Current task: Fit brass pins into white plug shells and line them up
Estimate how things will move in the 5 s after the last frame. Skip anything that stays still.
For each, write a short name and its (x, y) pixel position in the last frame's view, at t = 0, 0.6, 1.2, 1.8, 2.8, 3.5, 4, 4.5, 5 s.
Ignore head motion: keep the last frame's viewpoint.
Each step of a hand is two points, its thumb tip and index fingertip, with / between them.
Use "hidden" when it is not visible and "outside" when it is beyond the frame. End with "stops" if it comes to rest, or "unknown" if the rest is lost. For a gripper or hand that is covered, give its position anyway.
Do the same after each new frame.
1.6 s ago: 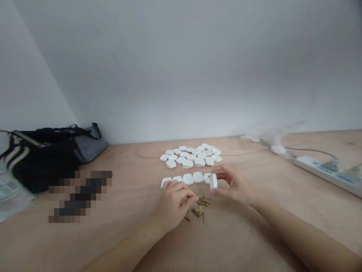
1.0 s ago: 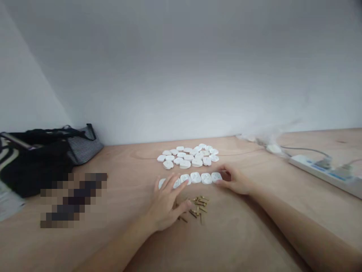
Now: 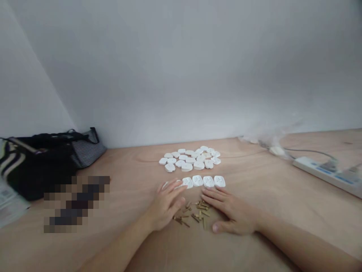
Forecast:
white square plug shell: (165, 186) (168, 186) (199, 204) (201, 205) (200, 207) (201, 204) (202, 205) (201, 207) (201, 209)
left hand: (183, 199)/(188, 187) (171, 195)/(172, 176) (201, 219)/(197, 190) (180, 224)/(176, 219) (193, 205)/(196, 205) (186, 203)/(191, 197) (175, 209)/(173, 210) (190, 201)/(196, 203) (196, 204)/(201, 206)
right hand: (215, 235)/(201, 196) (207, 219)/(200, 200) (199, 221)/(193, 196) (202, 220)/(204, 202) (202, 221)/(202, 203) (201, 218)/(201, 200) (202, 219)/(203, 202) (201, 223)/(201, 203) (201, 227)/(198, 204)

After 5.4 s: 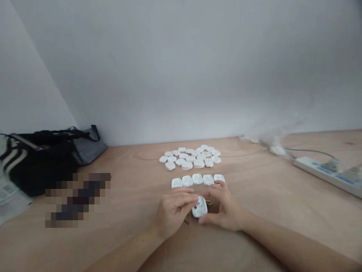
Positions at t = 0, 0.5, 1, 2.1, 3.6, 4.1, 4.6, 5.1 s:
white square plug shell: (199, 207) (199, 207) (197, 201) (193, 195) (199, 201) (171, 182) (166, 184) (169, 182)
small brass pin: (195, 207) (195, 207) (193, 202) (190, 196) (196, 203) (169, 185) hidden hidden
small brass pin: (197, 202) (198, 202) (195, 196) (189, 190) hidden hidden hidden hidden
small brass pin: hidden hidden hidden (198, 204) (199, 198) (171, 182) hidden hidden
left hand: (195, 202)/(200, 202) (195, 200)/(198, 195) (197, 214)/(197, 191) (192, 206)/(190, 188) (200, 214)/(200, 194) (176, 190)/(175, 175) (170, 191)/(170, 171) (177, 189)/(180, 170)
right hand: (200, 225)/(197, 202) (199, 225)/(197, 200) (202, 224)/(199, 193) (202, 203)/(204, 206) (198, 197)/(198, 197) (202, 195)/(201, 193) (203, 197)/(202, 193) (203, 201)/(203, 195)

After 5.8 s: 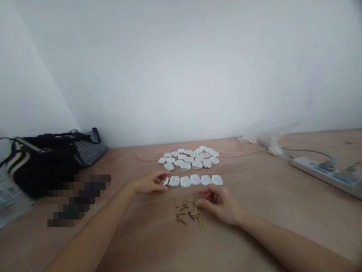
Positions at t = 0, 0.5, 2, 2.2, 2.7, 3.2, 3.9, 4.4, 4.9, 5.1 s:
white square plug shell: (174, 181) (174, 181) (200, 194) (200, 195) (196, 199) (194, 199) (195, 202) (197, 201) stops
small brass pin: hidden hidden hidden hidden (185, 201) (192, 199) (191, 201) (195, 201) stops
left hand: (168, 189)/(173, 176) (166, 193)/(169, 176) (179, 210)/(179, 208) (179, 206)/(177, 210) (186, 197)/(186, 200) (191, 196)/(191, 199) (196, 213)/(196, 195) (193, 214)/(196, 204) (182, 208)/(185, 208) (185, 209)/(193, 209)
right hand: (200, 202)/(200, 196) (200, 203)/(200, 196) (201, 193)/(200, 194) (201, 193)/(200, 194) (197, 196)/(193, 195) (196, 196)/(195, 198) (196, 219)/(190, 195) (197, 217)/(194, 194) (199, 216)/(196, 195) (198, 219)/(195, 197)

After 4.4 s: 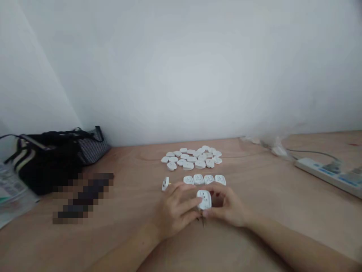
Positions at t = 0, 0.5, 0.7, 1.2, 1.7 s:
white square plug shell: (204, 199) (204, 200) (204, 201) (204, 202) (201, 207)
small brass pin: (201, 199) (202, 200) (201, 202) (200, 201) (198, 206)
left hand: (199, 213)/(202, 202) (187, 206)/(190, 207) (189, 208)/(198, 208) (189, 202)/(191, 207) (193, 198)/(196, 195)
right hand: (203, 216)/(199, 193) (204, 215)/(201, 194) (204, 218)/(200, 196) (204, 218)/(198, 196) (203, 227)/(194, 197)

